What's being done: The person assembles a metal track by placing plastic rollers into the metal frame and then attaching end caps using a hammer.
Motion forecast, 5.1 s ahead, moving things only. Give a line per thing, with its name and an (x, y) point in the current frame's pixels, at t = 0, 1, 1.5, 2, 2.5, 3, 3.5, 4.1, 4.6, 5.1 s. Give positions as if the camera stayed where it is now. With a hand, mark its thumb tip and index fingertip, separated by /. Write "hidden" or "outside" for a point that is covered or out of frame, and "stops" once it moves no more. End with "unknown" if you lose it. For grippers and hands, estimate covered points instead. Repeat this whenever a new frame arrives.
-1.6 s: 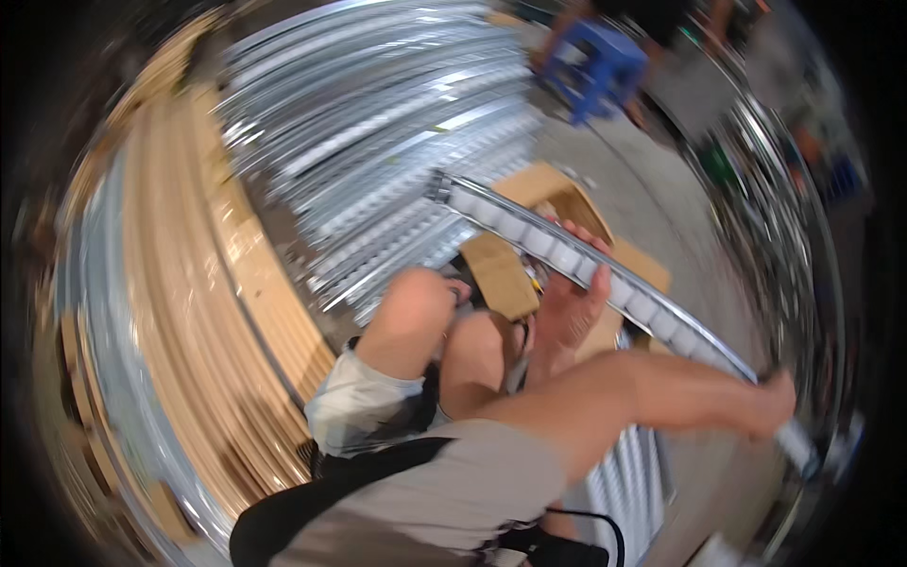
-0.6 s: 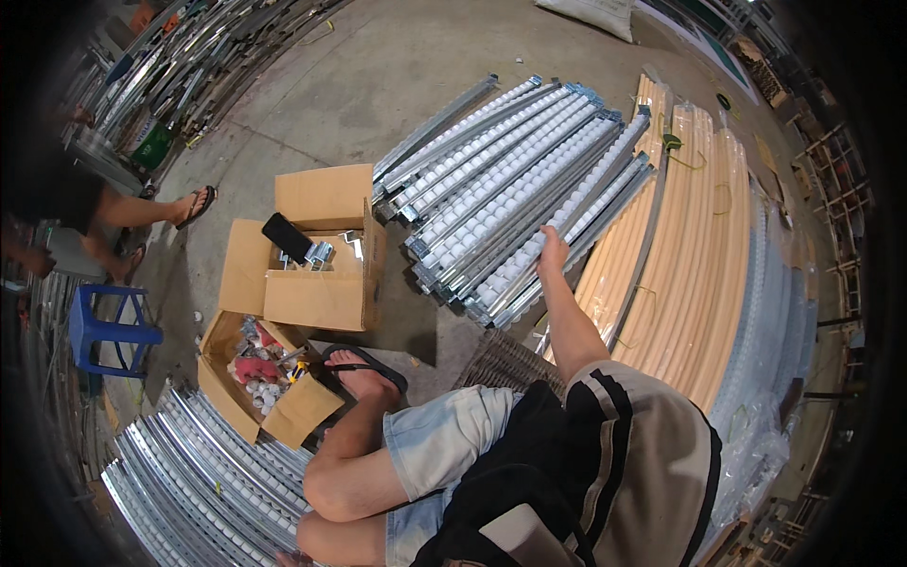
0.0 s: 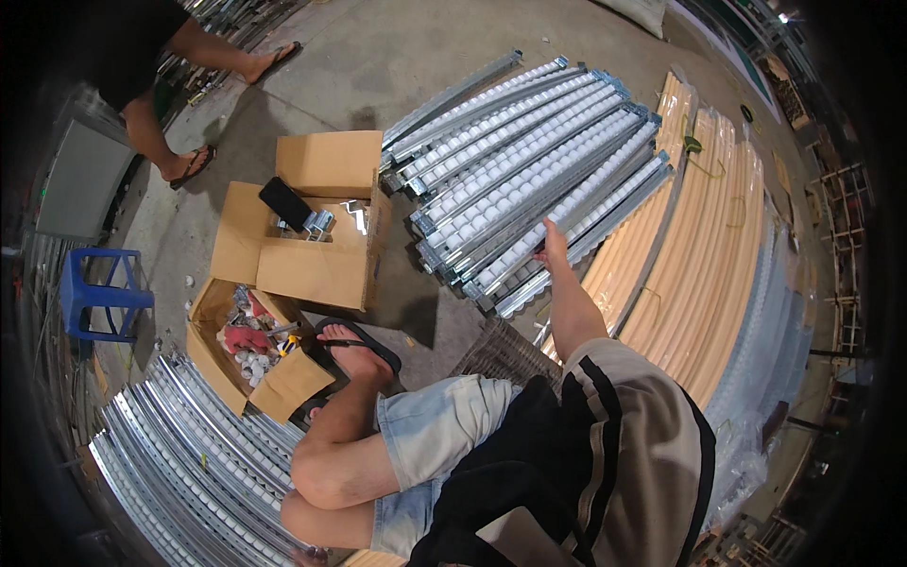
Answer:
metal roller track with end caps: (570, 210) (527, 228) hidden hidden hidden hidden hidden hidden hidden hidden
open-ended metal track with white rollers: hidden hidden (170, 524) (170, 524) (170, 524) (170, 524) (170, 524) (167, 529) (164, 517) (322, 414)
left hand: (290, 540)/(292, 538) (336, 528)/(336, 529) (283, 488)/(271, 503) (267, 478)/(258, 493) (229, 522)/(227, 538) (220, 526)/(217, 545) (219, 542)/(220, 556) (225, 544)/(211, 556) (246, 545)/(243, 557) (398, 500)/(387, 512)
right hand: (543, 216)/(534, 235) (524, 148)/(530, 174) (278, 382)/(285, 375) (310, 388)/(317, 379) (317, 386)/(327, 377) (321, 383)/(329, 374) (321, 384)/(330, 374) (317, 385)/(327, 375) (315, 385)/(324, 375) (286, 379)/(305, 389)

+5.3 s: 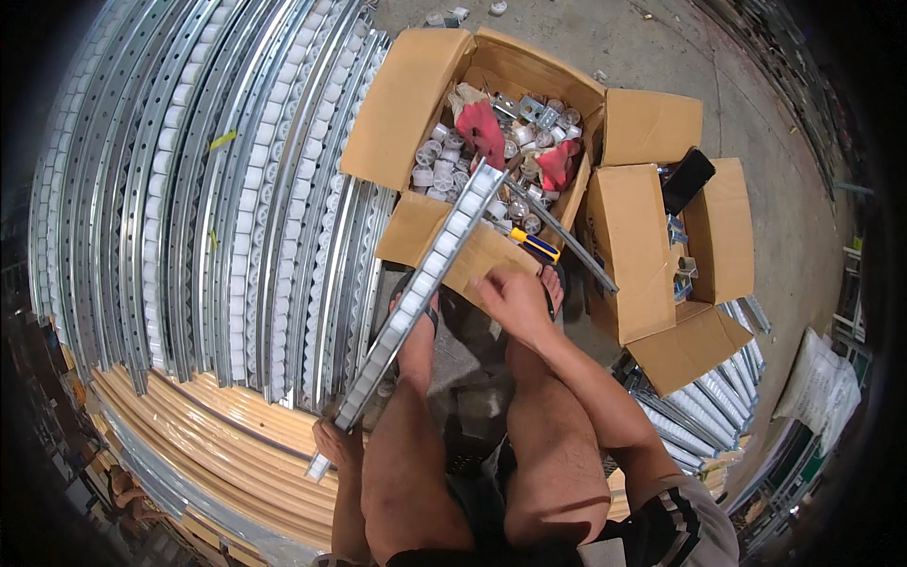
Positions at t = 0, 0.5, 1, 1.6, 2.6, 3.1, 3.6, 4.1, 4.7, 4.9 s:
left hand: (355, 420)/(332, 418) (354, 412)/(330, 404) (345, 439)/(313, 446) (350, 431)/(322, 439) stops
right hand: (475, 281)/(492, 287) (466, 268)/(483, 221) (469, 257)/(479, 217) (482, 227)/(492, 186) (489, 203)/(493, 182) (489, 187)/(487, 178) (500, 180)/(490, 172) (489, 194)/(486, 180) (487, 174)/(486, 171) (495, 164)/(500, 159)

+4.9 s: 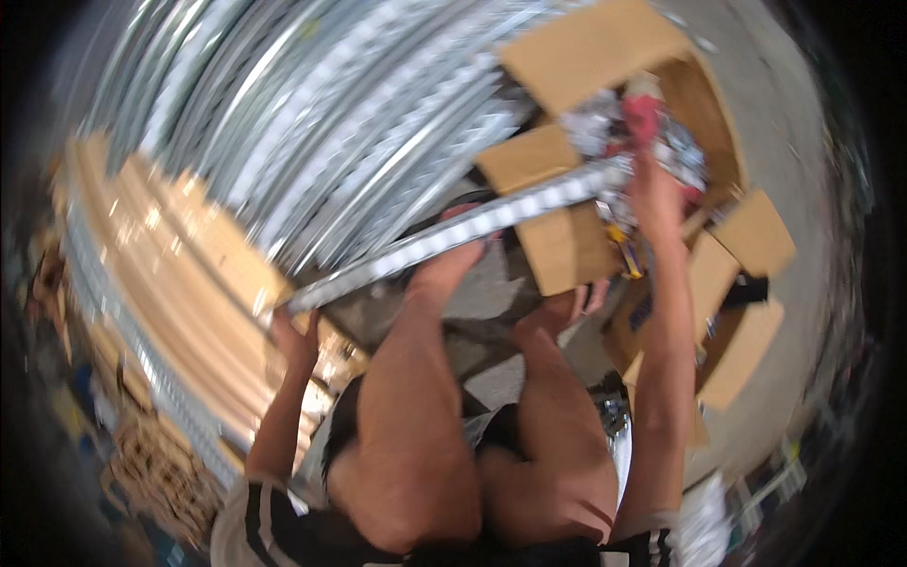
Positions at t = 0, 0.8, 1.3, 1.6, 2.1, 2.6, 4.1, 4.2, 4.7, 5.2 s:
open-ended metal track with white rollers: (453, 232) (421, 249) (434, 245) (433, 242) (426, 234) (429, 235) (483, 219) (485, 221) (484, 221) (511, 225)
white plastic roller with axle: hidden hidden hidden hidden hidden hidden hidden hidden (619, 203) (622, 227)
left hand: (318, 313)/(285, 301) (321, 315)/(283, 308) (302, 293)/(334, 299) (301, 285)/(323, 287) (297, 274)/(314, 283) (296, 275)/(317, 283) (403, 259)/(390, 245) (413, 260)/(400, 243) (410, 243)/(397, 228) (499, 248)/(503, 211)
right hand: (634, 161)/(637, 159) (558, 209)/(570, 221) (544, 234)/(559, 248) (542, 244)/(561, 258) (541, 242)/(560, 258) (537, 248)/(554, 260) (614, 205)/(613, 202) (612, 204)/(612, 200) (616, 216)/(628, 204) (632, 243)/(631, 219)

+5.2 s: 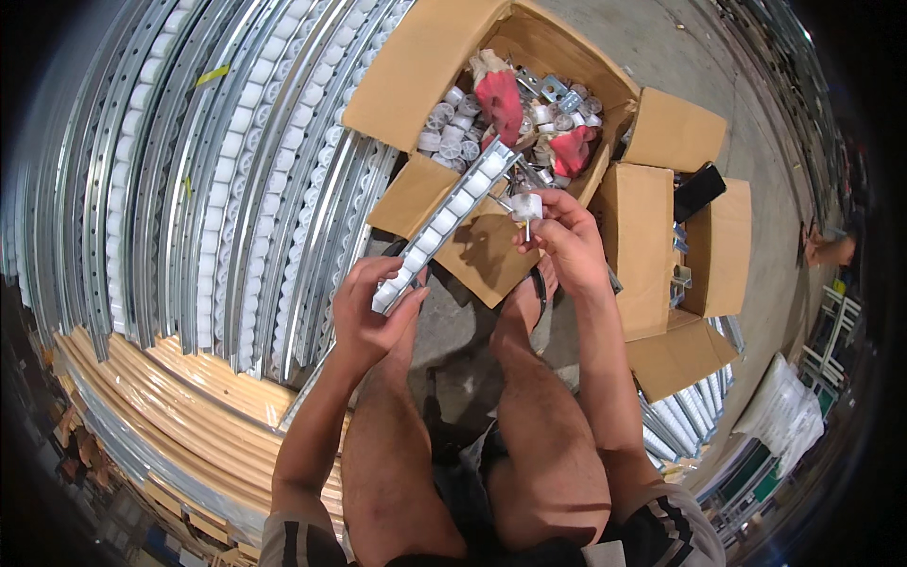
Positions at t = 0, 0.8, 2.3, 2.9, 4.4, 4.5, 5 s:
white plastic roller with axle: (526, 208) (512, 146) hidden hidden hidden hidden hidden
white plastic roller: hidden hidden (463, 219) (469, 233) (462, 216) (458, 220) (440, 200)
left hand: (414, 293)/(396, 263) (405, 294)/(389, 271) (453, 243)/(451, 199) (464, 253)/(460, 211) (459, 238)/(444, 214) (458, 237)/(438, 215) (443, 224)/(419, 200)
right hand: (536, 220)/(527, 198) (541, 123)/(542, 106) (487, 228)/(466, 192) (489, 250)/(469, 212) (483, 222)/(495, 219) (481, 232)/(491, 226) (536, 177)/(535, 172)

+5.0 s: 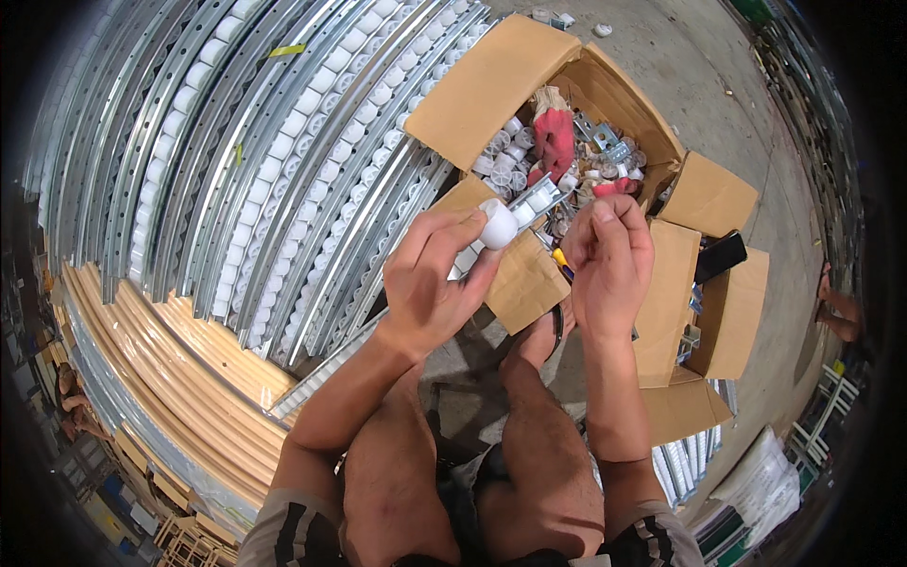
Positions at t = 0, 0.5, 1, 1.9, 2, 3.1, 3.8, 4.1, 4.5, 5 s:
white plastic roller: (496, 224) (501, 231) (438, 250) (389, 328) (390, 325) (442, 242) (431, 245) (514, 176) (502, 202) (477, 203)
thin metal axle pin: hidden (518, 251) (543, 244) hidden hidden hidden hidden hidden hidden hidden
left hand: (492, 247)/(479, 220) (486, 252)/(490, 230) (440, 267)/(429, 237) (392, 339)/(388, 319) (394, 336)/(388, 315) (441, 250)/(435, 236) (438, 243)/(435, 238) (509, 172)/(503, 170) (511, 203)/(503, 197) (479, 206)/(491, 205)
right hand: (587, 220)/(587, 215) (519, 251)/(518, 248) (547, 264)/(546, 274) (600, 164)/(605, 155) (616, 162)/(622, 154) (620, 171)/(626, 163) (624, 225)/(633, 206) (556, 224)/(557, 220) (528, 221)/(527, 220) (500, 212)/(504, 205)

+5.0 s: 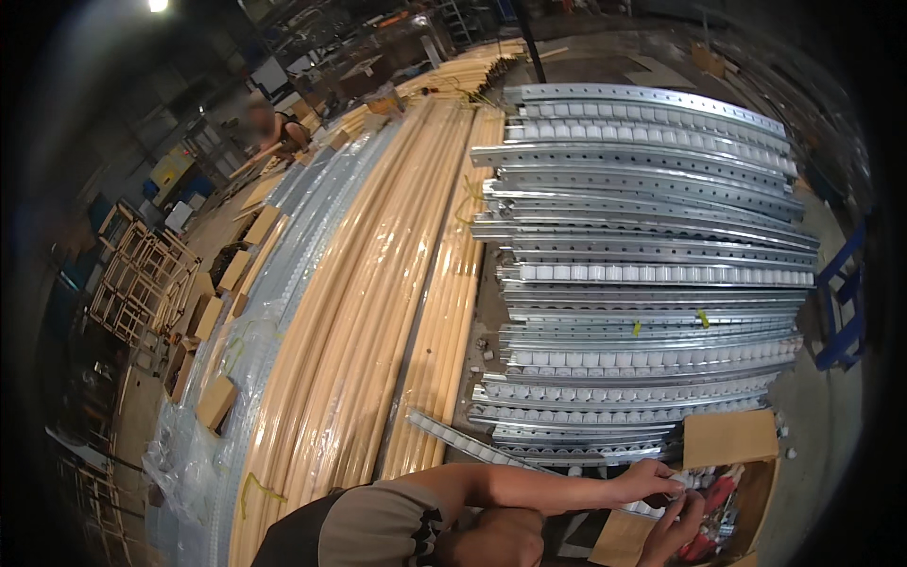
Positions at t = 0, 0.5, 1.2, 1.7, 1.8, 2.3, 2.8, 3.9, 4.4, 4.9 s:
white plastic roller: (677, 483) (682, 488) (683, 499) (675, 485) (676, 485) (671, 490) (662, 494) hidden (650, 519) (656, 527)
left hand: (680, 485)/(678, 490) (688, 495)/(683, 498) (685, 504)/(679, 498) (678, 491)/(671, 484) (677, 491)/(671, 483) (673, 496)/(667, 488) (660, 508)/(661, 496) (644, 517)/(647, 506) (646, 527)/(653, 510) (632, 495)/(636, 475)
right hand: (683, 496)/(686, 495) (682, 515)/(691, 505) (683, 517)/(688, 508) (680, 504)/(682, 496) (680, 502)/(680, 496) (670, 503)/(670, 502) (656, 511)/(681, 497) (638, 517)/(655, 508) (636, 524)/(652, 509) (651, 530)/(666, 520)

